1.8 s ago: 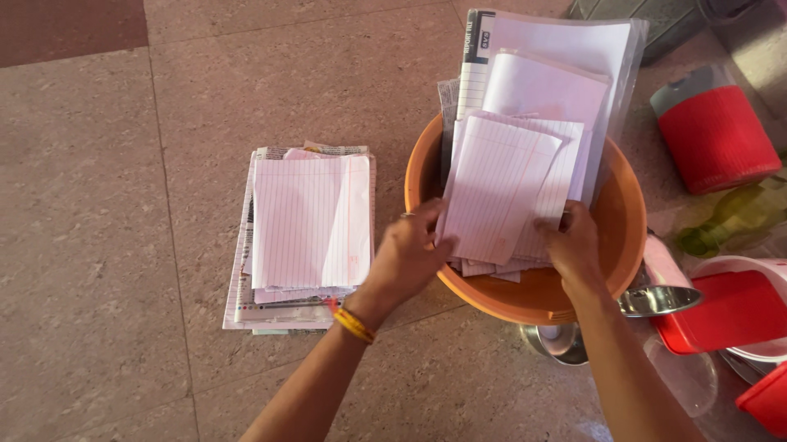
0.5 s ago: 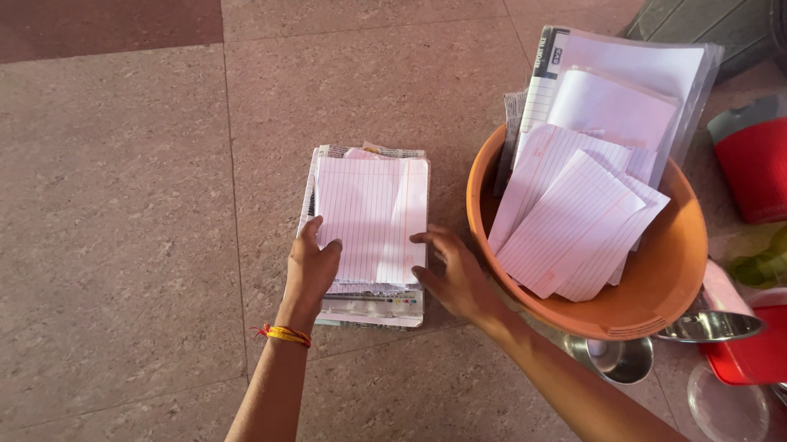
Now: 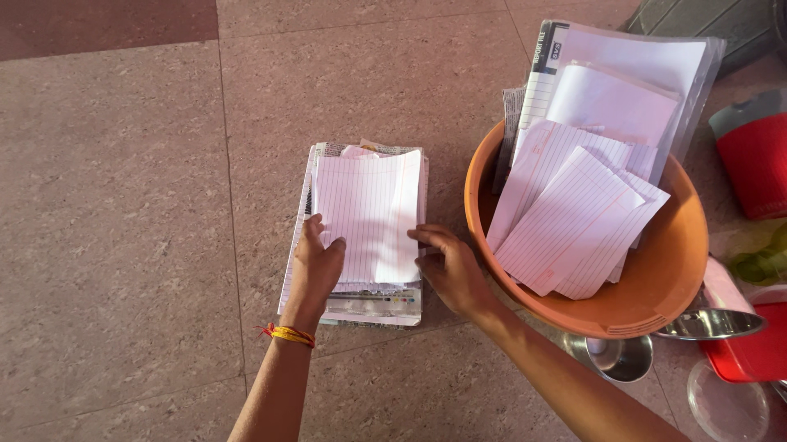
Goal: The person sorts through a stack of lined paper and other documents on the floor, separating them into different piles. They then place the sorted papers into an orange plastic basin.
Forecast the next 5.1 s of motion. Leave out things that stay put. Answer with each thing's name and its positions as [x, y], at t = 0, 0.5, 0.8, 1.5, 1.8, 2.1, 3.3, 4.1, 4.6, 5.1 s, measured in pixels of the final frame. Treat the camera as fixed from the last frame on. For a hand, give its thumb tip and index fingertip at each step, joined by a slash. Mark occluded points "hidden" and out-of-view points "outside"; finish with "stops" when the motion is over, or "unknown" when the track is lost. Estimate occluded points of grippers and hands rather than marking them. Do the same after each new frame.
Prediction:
white lined paper with red margin: [368, 219] [381, 228] [383, 229] [405, 222] [405, 226] [403, 228] [420, 220] [548, 180] [565, 193] [564, 211]
left hand: [338, 243]/[316, 216] [347, 239]/[325, 219] [344, 242]/[319, 219] [370, 215]/[355, 221] [373, 212]/[385, 218] [364, 210]/[375, 215] [385, 222]/[385, 216] [491, 231]/[485, 216] [500, 239]/[494, 200] [507, 251]/[507, 218]
right hand: [414, 262]/[407, 236] [412, 261]/[430, 238] [416, 259]/[410, 251] [421, 256]/[409, 252] [413, 264]/[398, 256] [428, 250]/[408, 244] [461, 232]/[457, 234] [580, 196]/[595, 181] [588, 212]/[602, 199] [570, 226]/[587, 210]

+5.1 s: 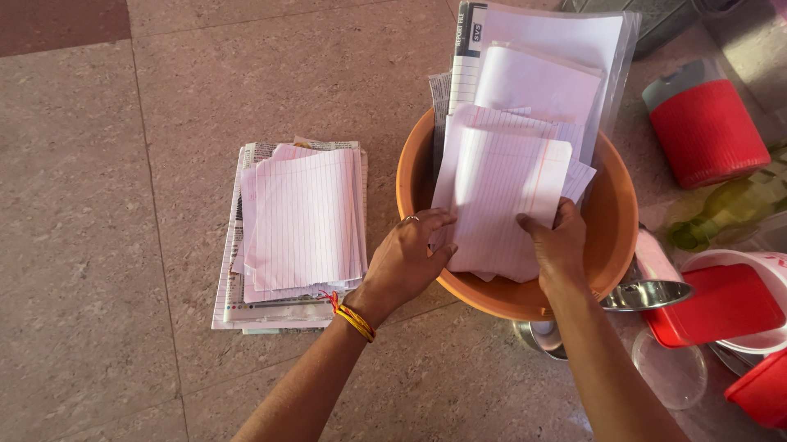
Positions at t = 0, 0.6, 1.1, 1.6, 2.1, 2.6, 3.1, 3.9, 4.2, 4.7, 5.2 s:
white lined paper with red margin: [507, 204] [514, 216] [523, 219] stops
pinkish lined paper sheet: [303, 219] [303, 219] [303, 219] [303, 219] [303, 219] [303, 219] [316, 218] [317, 230] [319, 225] [315, 228] [331, 221]
left hand: [453, 248]/[452, 215] [451, 248]/[449, 216] [411, 227]/[402, 182] [342, 228]/[323, 192] [321, 259]/[270, 224] [320, 262]/[272, 231] [329, 266]/[287, 237] [295, 244]/[283, 238] [306, 245]/[313, 250] [312, 240]/[314, 248] [328, 241]/[335, 232]
right hand: [518, 217]/[534, 200] [546, 215]/[577, 190] [536, 207]/[581, 174] [445, 217]/[466, 185] [358, 282]/[347, 245] [360, 294]/[358, 251] [361, 275]/[364, 248] [387, 267]/[377, 262] [376, 279]/[375, 263] [341, 297]/[347, 252] [340, 288]/[351, 243]

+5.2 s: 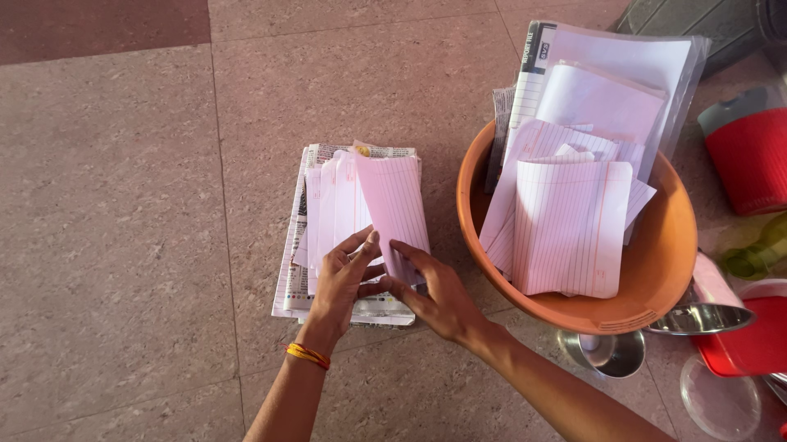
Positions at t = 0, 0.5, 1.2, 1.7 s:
left hand: [374, 239]/[378, 231] [390, 252]/[381, 233] stops
right hand: [386, 285]/[394, 243] [401, 265]/[397, 243] [405, 261]/[390, 249] [406, 261]/[393, 247]

